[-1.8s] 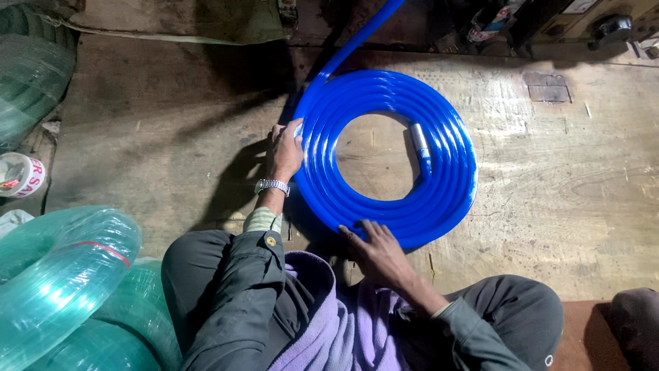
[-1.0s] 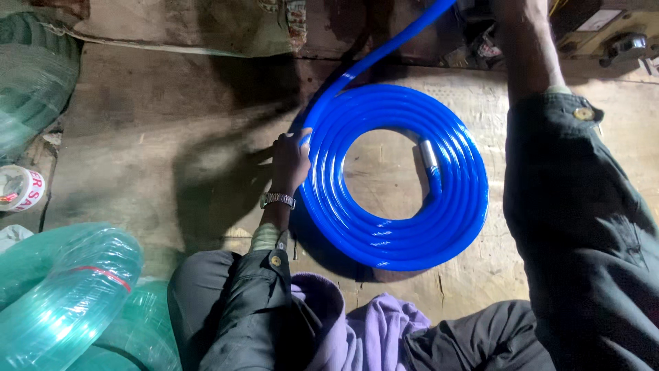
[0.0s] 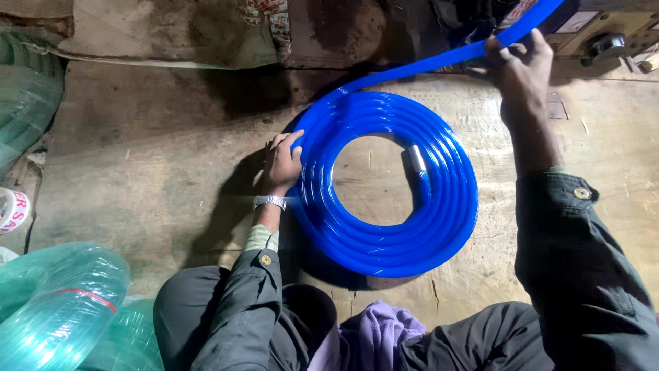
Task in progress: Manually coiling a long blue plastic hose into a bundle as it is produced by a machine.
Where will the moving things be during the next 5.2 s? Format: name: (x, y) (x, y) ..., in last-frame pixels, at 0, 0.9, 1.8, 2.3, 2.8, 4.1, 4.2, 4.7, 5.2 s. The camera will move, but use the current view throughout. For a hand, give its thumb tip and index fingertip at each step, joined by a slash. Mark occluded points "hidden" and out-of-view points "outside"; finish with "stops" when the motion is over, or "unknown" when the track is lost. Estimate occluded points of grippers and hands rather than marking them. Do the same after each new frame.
left hand: (297, 148)/(302, 130) (299, 149)/(302, 130) (284, 139)/(297, 125) (293, 152)/(297, 133) (291, 151)/(296, 135) (302, 207)/(288, 176) (304, 207)/(287, 175) (311, 165)/(300, 144) outside
right hand: (488, 40)/(501, 38) (469, 79)/(479, 71) (462, 95)/(478, 86) (500, 70)/(509, 55) (519, 92)/(539, 83) (487, 141)/(514, 142) (484, 143)/(511, 145) (472, 163)/(496, 161) (460, 173)/(480, 170)

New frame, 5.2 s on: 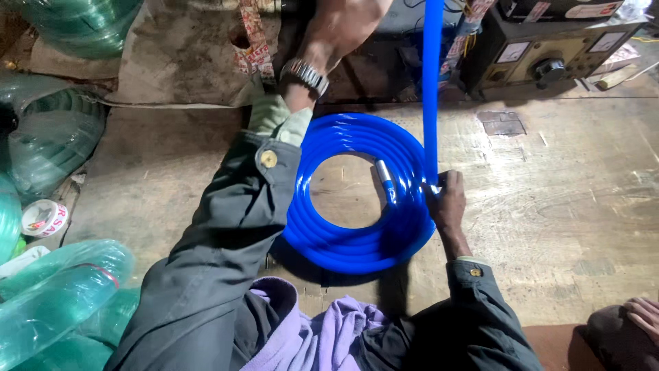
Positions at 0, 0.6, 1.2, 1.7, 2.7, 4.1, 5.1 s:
long blue plastic hose: (350, 135) (363, 138) (373, 136) (375, 137) (365, 137) (366, 137) (358, 134)
left hand: (391, 1)/outside (405, 17)/(423, 10) (362, 94)/(369, 113) (361, 121)/(359, 151) (357, 164)/(363, 183) (366, 188)/(354, 206) (316, 209)/(321, 211)
right hand: (421, 183)/(438, 180) (430, 179)/(445, 174) (432, 168)/(434, 171) (439, 168)/(438, 165) (435, 195)/(446, 184) (434, 198)/(443, 187) (438, 193)/(448, 175)

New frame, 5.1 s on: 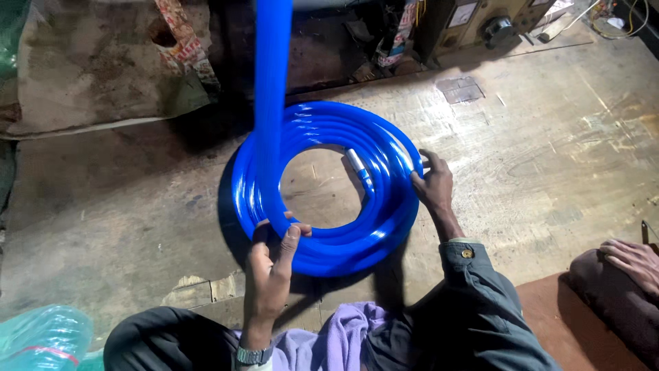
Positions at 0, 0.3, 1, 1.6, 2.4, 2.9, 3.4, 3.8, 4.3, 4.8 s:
long blue plastic hose: (321, 126) (322, 125) (320, 126) (326, 125) (317, 127) (310, 127) (307, 127) (305, 127) (305, 126) (310, 128)
left hand: (293, 226)/(299, 224) (283, 218)/(285, 210) (284, 203)/(275, 223) (266, 196)/(258, 193) (261, 191)/(247, 181) (252, 179)/(239, 180) (252, 187)/(242, 186) (248, 188)/(236, 184) (253, 191)/(241, 185) (256, 193)/(252, 180)
right hand: (413, 172)/(419, 151) (408, 178)/(411, 160) (358, 252)/(350, 235) (370, 245)/(361, 239) (352, 260)/(349, 247) (345, 265)/(347, 254) (330, 265)/(334, 255) (307, 264)/(306, 250) (307, 264)/(303, 249) (313, 263)/(304, 253)

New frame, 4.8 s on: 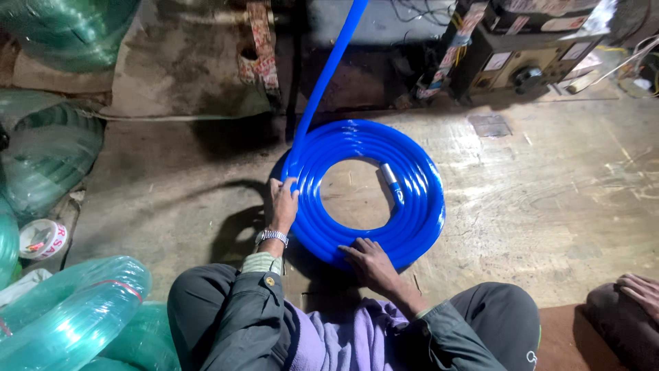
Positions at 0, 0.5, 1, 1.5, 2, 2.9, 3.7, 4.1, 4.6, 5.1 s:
left hand: (298, 192)/(297, 180) (300, 203)/(298, 191) (314, 232)/(310, 222) (320, 250)/(317, 235) (321, 235)/(313, 231) (323, 208)/(314, 207) (307, 182)/(308, 167) (303, 176)/(305, 168) (296, 181)/(299, 174) (295, 184)/(297, 172)
right hand: (346, 257)/(339, 248) (349, 265)/(342, 248) (344, 261)/(339, 243) (344, 264)/(339, 249) (344, 256)/(340, 244) (354, 257)/(349, 240) (394, 70)/(425, 33) (397, 103)/(407, 100) (426, 117)/(432, 113) (411, 129)/(419, 127)

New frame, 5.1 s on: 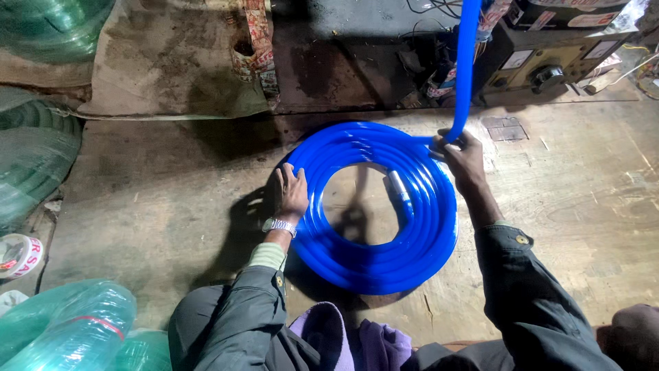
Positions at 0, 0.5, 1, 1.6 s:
left hand: (297, 190)/(300, 177) (333, 177)/(314, 164) (309, 191)/(304, 178) (407, 261)/(408, 240)
right hand: (431, 134)/(439, 131) (425, 147)/(429, 140) (446, 143)/(455, 135) (439, 163)/(443, 154)

